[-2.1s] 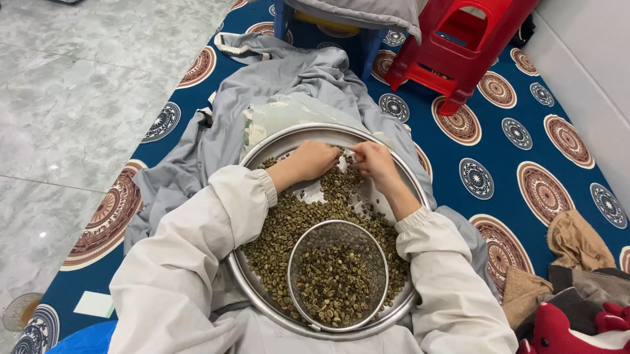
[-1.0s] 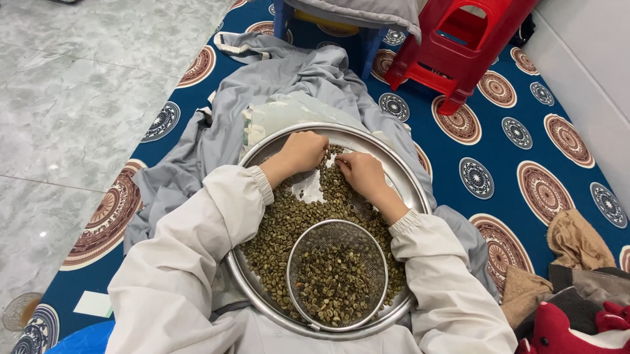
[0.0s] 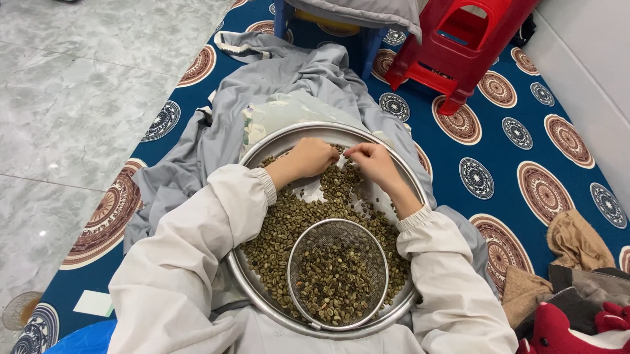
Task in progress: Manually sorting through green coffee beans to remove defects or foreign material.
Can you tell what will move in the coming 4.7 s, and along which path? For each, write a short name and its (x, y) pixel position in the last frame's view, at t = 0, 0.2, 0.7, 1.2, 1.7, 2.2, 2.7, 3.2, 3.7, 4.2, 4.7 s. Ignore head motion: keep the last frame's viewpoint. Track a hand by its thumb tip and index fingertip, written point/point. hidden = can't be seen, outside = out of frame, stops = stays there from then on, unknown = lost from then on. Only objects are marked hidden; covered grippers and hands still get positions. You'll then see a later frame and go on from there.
left hand: (332, 160)/(332, 160) (331, 158)/(332, 158) (334, 142)/(330, 146) (331, 145)/(331, 153) (330, 143)/(332, 151) (331, 147)/(331, 158) (334, 163)/(335, 162) (337, 171)/(337, 170) (333, 166)/(333, 163) (322, 136)/(325, 139) (327, 146)/(326, 152)
right hand: (354, 158)/(346, 156) (351, 165)/(347, 161) (350, 161)/(347, 157) (345, 167)/(342, 163) (340, 169)/(339, 164) (350, 165)/(343, 161) (343, 166)/(344, 162) (362, 149)/(360, 149) (358, 153)/(355, 151) (351, 170)/(347, 167) (345, 170)/(343, 166)

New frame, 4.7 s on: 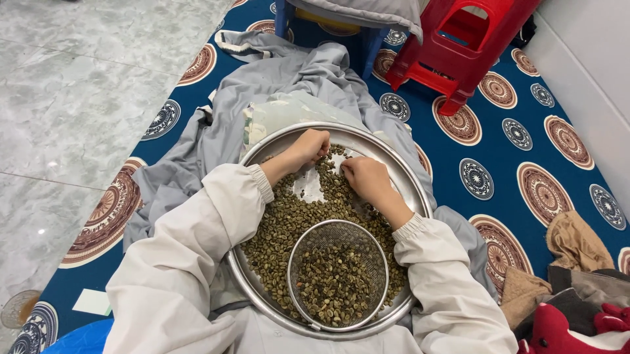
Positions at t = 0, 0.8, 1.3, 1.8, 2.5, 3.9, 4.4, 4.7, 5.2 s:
left hand: (327, 145)/(327, 152) (337, 161)/(340, 161) (339, 174)/(340, 173) (336, 166)/(336, 163) (340, 156)/(336, 154) (325, 126)/(324, 142) (323, 143)/(337, 143) (332, 175)/(334, 172) (334, 172)/(334, 170)
right hand: (346, 169)/(343, 165) (357, 149)/(354, 151) (351, 174)/(345, 170) (348, 170)/(350, 169) (364, 149)/(362, 149) (344, 168)/(344, 167) (361, 156)/(357, 160) (355, 172)/(353, 169) (346, 172)/(343, 168)

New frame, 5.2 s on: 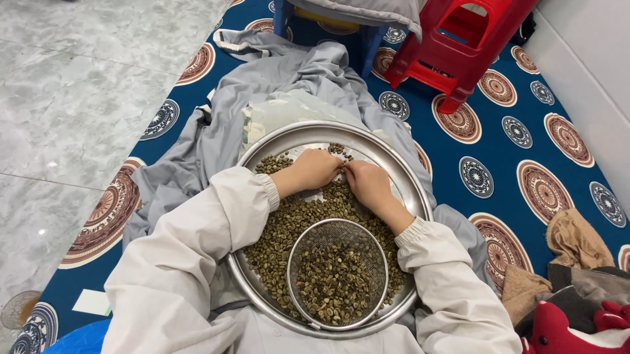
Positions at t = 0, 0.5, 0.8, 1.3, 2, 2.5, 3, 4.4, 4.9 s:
small cluster of green coffee beans: (338, 188) (338, 188) (338, 188) (344, 186) (334, 174) (339, 168) stops
left hand: (335, 170)/(335, 168) (336, 166)/(335, 162) (331, 160)/(336, 157) (341, 200)/(333, 186) (336, 164)/(334, 160) (333, 163)/(333, 159) (331, 155)/(331, 153) (338, 159)/(334, 159) (352, 146)/(344, 162)
right hand: (347, 170)/(344, 166) (346, 169)/(347, 166) (372, 154)/(368, 156) (340, 201)/(344, 180) (344, 166)/(343, 162) (347, 163)/(348, 161) (356, 163)/(357, 160) (350, 161)/(349, 158) (347, 157)/(344, 154)

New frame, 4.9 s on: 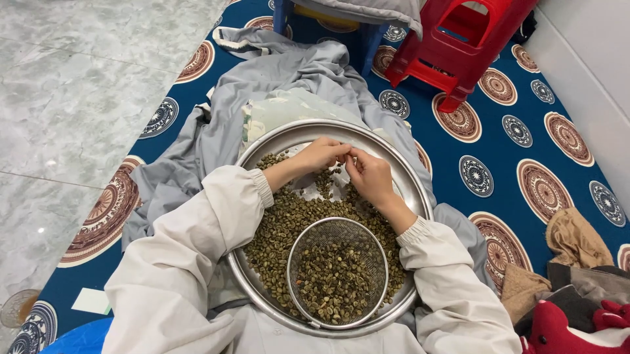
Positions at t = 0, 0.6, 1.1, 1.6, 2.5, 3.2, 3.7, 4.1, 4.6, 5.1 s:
left hand: (353, 145)/(345, 162) (336, 141)/(338, 147) (331, 161)/(330, 160) (333, 164)/(331, 162) (324, 149)/(324, 151) (330, 172)/(328, 171) (332, 171)/(330, 167) (338, 166)/(335, 164) (327, 138)/(322, 140) (317, 192)/(311, 198)
right hand: (348, 157)/(345, 153) (355, 153)/(353, 152) (345, 167)/(340, 160) (343, 169)/(340, 162) (373, 151)/(369, 150) (342, 174)/(336, 169) (340, 172)/(340, 168) (343, 168)/(344, 165) (377, 141)/(381, 147) (356, 162)/(354, 166)

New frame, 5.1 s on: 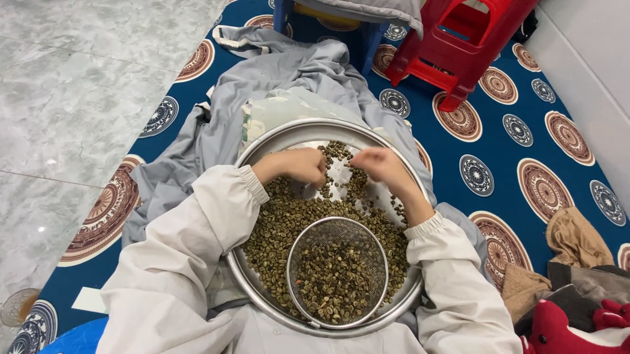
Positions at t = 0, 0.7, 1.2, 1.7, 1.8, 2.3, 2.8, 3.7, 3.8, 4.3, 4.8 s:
left hand: (316, 191)/(310, 197) (325, 155)/(322, 152) (326, 169)/(328, 168) (326, 165)/(329, 165) (326, 165)/(328, 165) (328, 166)/(325, 164) (322, 160)/(322, 159) (337, 156)/(331, 160) (332, 146)/(327, 156) (322, 143)/(325, 149) (327, 159)/(330, 168)
right hand: (355, 160)/(353, 164) (356, 164)/(355, 159) (344, 176)/(343, 171) (340, 175)/(335, 172) (339, 175)/(334, 170) (344, 173)/(344, 168) (352, 171)/(351, 167) (342, 172)/(337, 166) (340, 173)/(332, 167) (357, 149)/(353, 150) (350, 169)/(343, 162)

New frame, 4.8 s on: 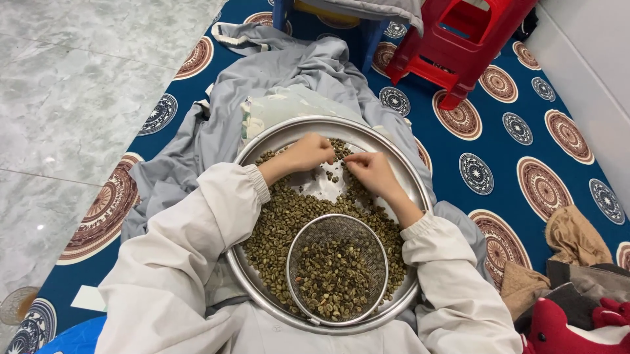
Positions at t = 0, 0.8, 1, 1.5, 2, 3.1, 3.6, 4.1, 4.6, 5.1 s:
left hand: (328, 158)/(331, 166) (334, 167)/(334, 166) (336, 168)/(335, 168) (329, 158)/(328, 157) (330, 161)/(330, 159) (333, 162)/(330, 160) (329, 152)/(330, 162) (332, 162)/(332, 160) (339, 155)/(337, 153) (330, 168)/(330, 167)
right hand: (350, 168)/(344, 161) (360, 149)/(354, 152) (371, 153)/(364, 150) (350, 177)/(341, 172) (346, 162)/(340, 153) (368, 148)/(364, 150) (351, 167)/(346, 162) (345, 168)/(341, 162) (355, 155)/(351, 156) (350, 178)/(343, 169)

